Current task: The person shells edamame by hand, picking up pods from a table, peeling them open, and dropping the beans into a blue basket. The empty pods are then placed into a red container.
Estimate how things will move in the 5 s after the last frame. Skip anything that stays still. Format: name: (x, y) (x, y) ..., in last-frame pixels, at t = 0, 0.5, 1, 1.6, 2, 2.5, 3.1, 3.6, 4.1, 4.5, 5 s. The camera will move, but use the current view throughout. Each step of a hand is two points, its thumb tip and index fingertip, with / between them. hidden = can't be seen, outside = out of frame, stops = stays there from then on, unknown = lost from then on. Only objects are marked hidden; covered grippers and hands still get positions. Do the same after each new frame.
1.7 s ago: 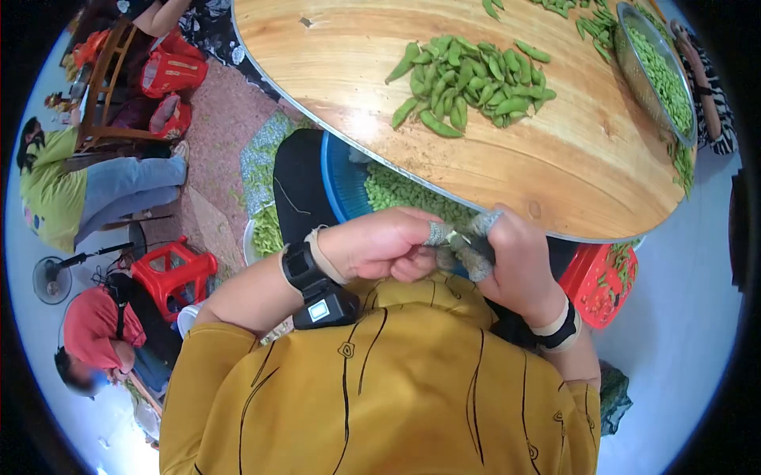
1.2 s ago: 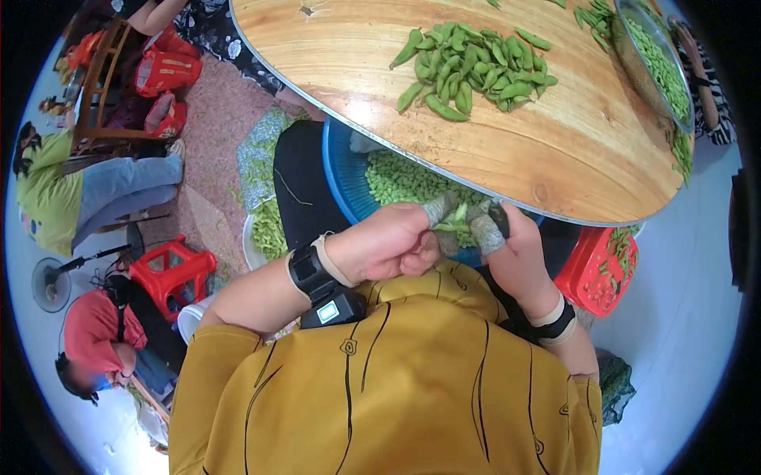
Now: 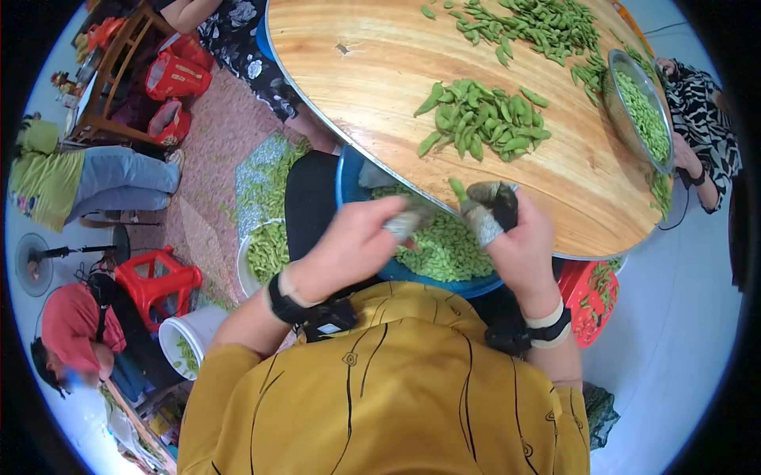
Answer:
green edamame pod: (459, 191) (463, 204) (472, 218) (470, 214) (468, 226) (471, 236) (291, 230) hidden hidden hidden hidden
green edamame pod: hidden hidden hidden hidden hidden hidden hidden (476, 181) (490, 212) (488, 213) (477, 222)
left hand: (411, 220)/(421, 209) (455, 227)/(467, 228) (445, 230)/(449, 220) (461, 230)/(453, 223) (440, 243)/(460, 242) (437, 256)/(457, 252) (275, 239)/(286, 222) (410, 207)/(434, 185) (466, 230)/(480, 220) (462, 222)/(475, 213) (458, 210)/(467, 225)
right hand: (471, 211)/(477, 194) (486, 246)/(481, 216) (492, 248)/(477, 209) (490, 242)/(470, 225) (482, 247)/(492, 228) (476, 255)/(490, 232) (468, 235)/(479, 228) (486, 193)/(497, 178) (504, 233)/(502, 212) (498, 245)/(493, 211) (481, 251)/(482, 220)

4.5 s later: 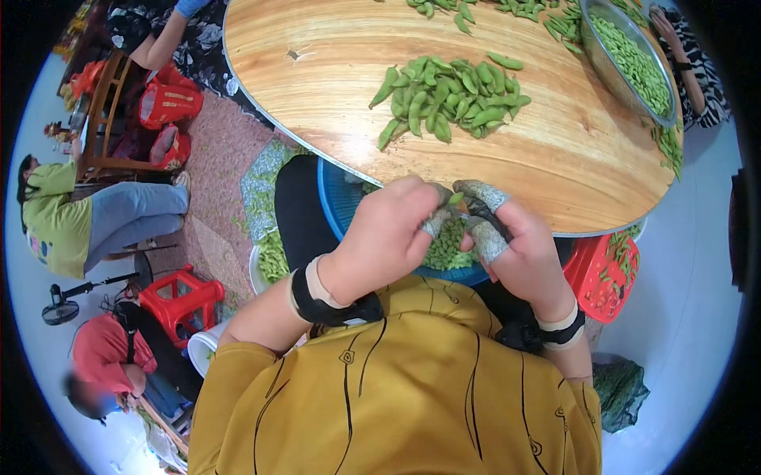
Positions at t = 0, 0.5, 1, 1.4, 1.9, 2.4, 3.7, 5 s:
green edamame pod: (455, 199) (442, 213) (411, 243) hidden hidden hidden hidden hidden
green edamame pod: (442, 128) (442, 128) (442, 128) (443, 125) (448, 194) (442, 192) (443, 218) (362, 240)
left hand: (428, 214)/(441, 202) (417, 202)/(431, 217) (397, 246)/(396, 251) (282, 251)/(269, 243) (435, 207)/(452, 209) (413, 212)/(430, 208) (425, 228)/(435, 234) (349, 252)/(350, 245)
right hand: (471, 235)/(461, 197) (453, 243)/(448, 209) (439, 253)/(439, 243) (454, 153)/(456, 133) (449, 217)/(455, 191) (458, 232)/(448, 192) (449, 224)/(443, 219) (423, 270)/(423, 260)

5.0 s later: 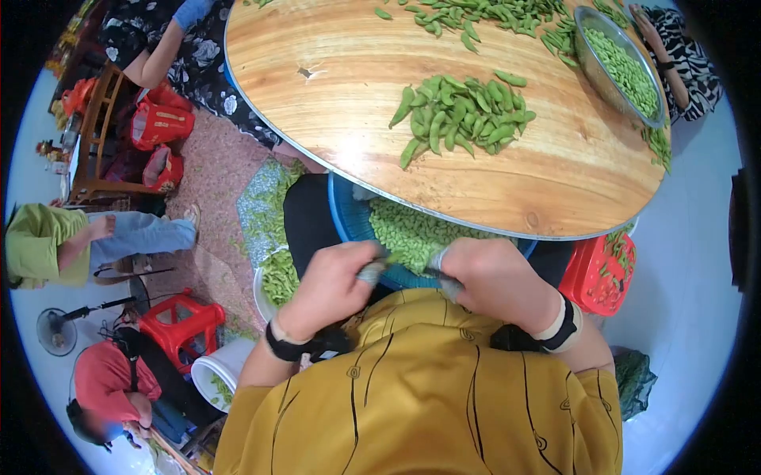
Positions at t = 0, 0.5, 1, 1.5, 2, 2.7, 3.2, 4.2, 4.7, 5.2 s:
green edamame pod: (464, 144) (464, 147) (469, 164) (458, 201) (470, 213) (473, 230) (379, 265) hidden hidden hidden
green edamame pod: hidden hidden hidden hidden hidden hidden hidden (496, 232) (485, 208) (483, 212)
left hand: (378, 270)/(378, 263) (366, 251)/(361, 242) (445, 228)/(451, 222) (449, 218)/(458, 222) (444, 236)/(456, 219) (457, 228)/(468, 234) (374, 270)/(360, 267) (480, 228)/(480, 242) (474, 216)/(481, 222) (447, 232)/(473, 218)
right hand: (451, 282)/(450, 272) (481, 168)/(487, 154) (477, 178)/(485, 158) (482, 232)/(475, 198) (497, 246)/(473, 210) (487, 244)/(476, 222) (459, 252)/(457, 238) (500, 211)/(495, 207) (503, 222)/(503, 190) (506, 244)/(488, 209)

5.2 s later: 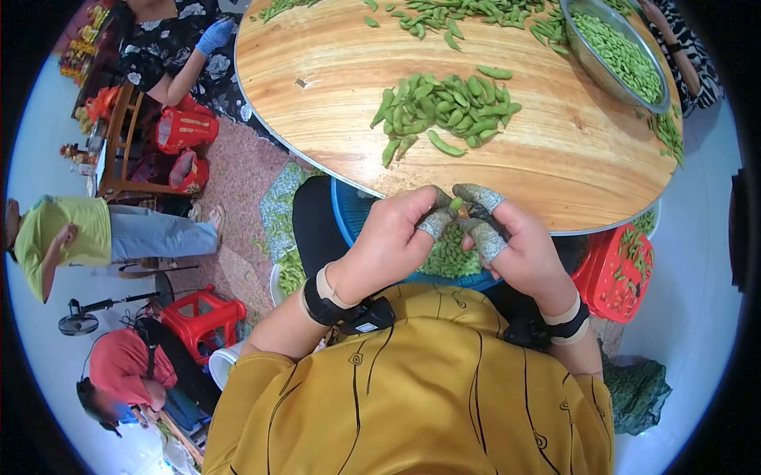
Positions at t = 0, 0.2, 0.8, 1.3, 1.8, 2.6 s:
green edamame pod: (455, 204) (457, 209) (450, 219) (439, 236) (442, 242) (440, 244)
left hand: (421, 224)/(447, 210) (427, 216)/(445, 207) (430, 217)/(447, 224) (434, 231)/(447, 237) (435, 245)/(434, 261) (421, 238)/(445, 257)
right hand: (478, 236)/(460, 200) (479, 233)/(458, 211) (463, 245)/(458, 215) (448, 256)/(455, 235) (449, 254)/(453, 239) (453, 247)/(442, 239)

